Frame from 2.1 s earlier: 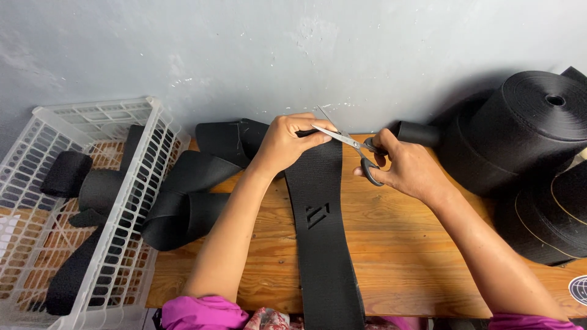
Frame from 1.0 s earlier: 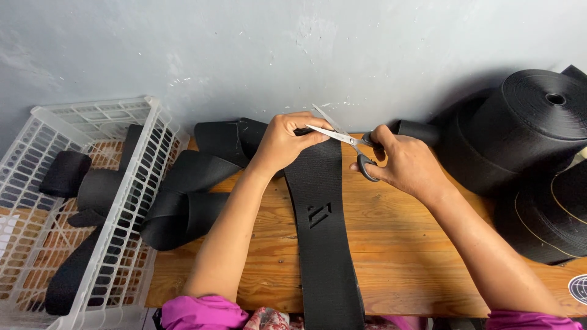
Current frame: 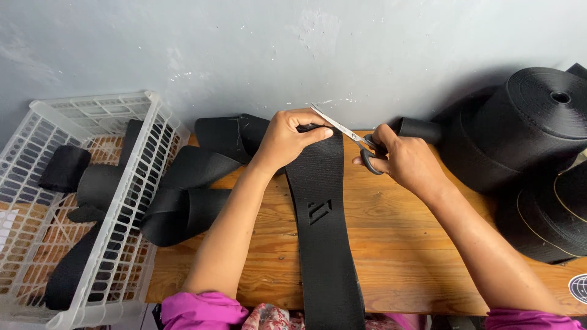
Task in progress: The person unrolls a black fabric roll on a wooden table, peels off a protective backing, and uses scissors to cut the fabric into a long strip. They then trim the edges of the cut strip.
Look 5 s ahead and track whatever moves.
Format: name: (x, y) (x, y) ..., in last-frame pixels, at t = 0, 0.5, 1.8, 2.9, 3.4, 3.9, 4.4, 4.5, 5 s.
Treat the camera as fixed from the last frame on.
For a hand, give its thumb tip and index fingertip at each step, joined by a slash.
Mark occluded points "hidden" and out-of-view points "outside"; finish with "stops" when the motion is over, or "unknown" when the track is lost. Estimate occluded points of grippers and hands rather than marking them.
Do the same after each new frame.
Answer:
black-handled scissors: (355, 138) (370, 103) (376, 86) (337, 113) (367, 96) (426, 68) (451, 104) (428, 123) (389, 153)
doubled black fabric strip with logo: (320, 215) (319, 214) (314, 212) (309, 216) (316, 213) (319, 213) (262, 166) (258, 169) (255, 158)
left hand: (333, 133)/(337, 125) (336, 131)/(340, 123) (304, 132)/(298, 124) (331, 133)/(309, 128) (332, 184)/(310, 143) (294, 262)/(294, 251) (193, 161)/(193, 139) (195, 160)/(199, 142) (208, 132)/(211, 123)
right hand: (358, 162)/(378, 147) (348, 132)/(356, 120) (342, 110)/(359, 101) (344, 131)/(346, 107) (353, 112)/(370, 92) (403, 94)/(425, 77) (402, 123)/(422, 117) (388, 138)/(409, 134) (361, 164)/(375, 160)

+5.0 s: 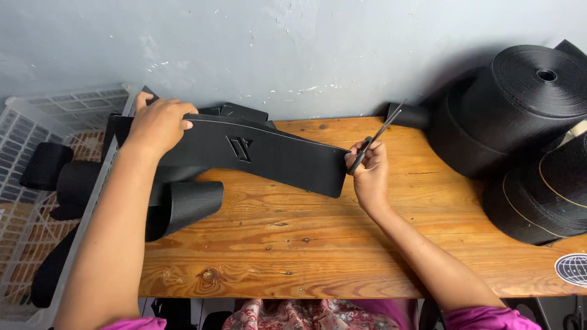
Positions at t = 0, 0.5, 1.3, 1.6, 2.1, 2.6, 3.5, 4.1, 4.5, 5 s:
black-handled scissors: (374, 139) (387, 144) (383, 153) (384, 154) (392, 156) (391, 155) (379, 173) (381, 157) (377, 156) (375, 156)
left hand: (189, 124)/(192, 115) (284, 133)/(285, 104) (352, 149)/(350, 143) (349, 148)/(348, 144) (350, 150)/(350, 147) (346, 150)/(345, 147) (340, 151)/(342, 149) (344, 156)/(344, 154) (339, 153)/(340, 149) (338, 154)/(339, 152)
right hand: (346, 152)/(361, 147) (355, 147)/(373, 140) (357, 148)/(372, 144) (355, 147)/(373, 143) (357, 150)/(375, 148) (352, 152)/(369, 148) (375, 198)/(380, 185) (352, 176)/(361, 158) (346, 179)/(355, 163) (343, 177)/(355, 161)

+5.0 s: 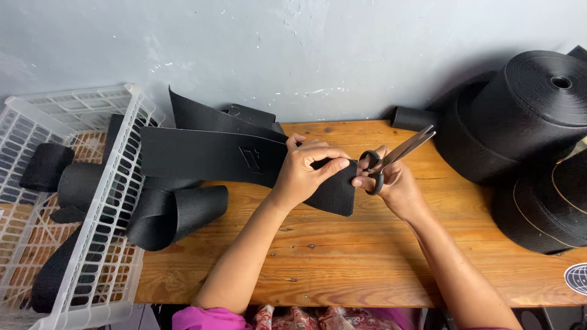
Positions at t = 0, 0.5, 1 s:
black-handled scissors: (384, 162) (382, 163) (385, 182)
right hand: (351, 182)/(363, 166) (351, 183)/(363, 167) (376, 214)/(387, 196)

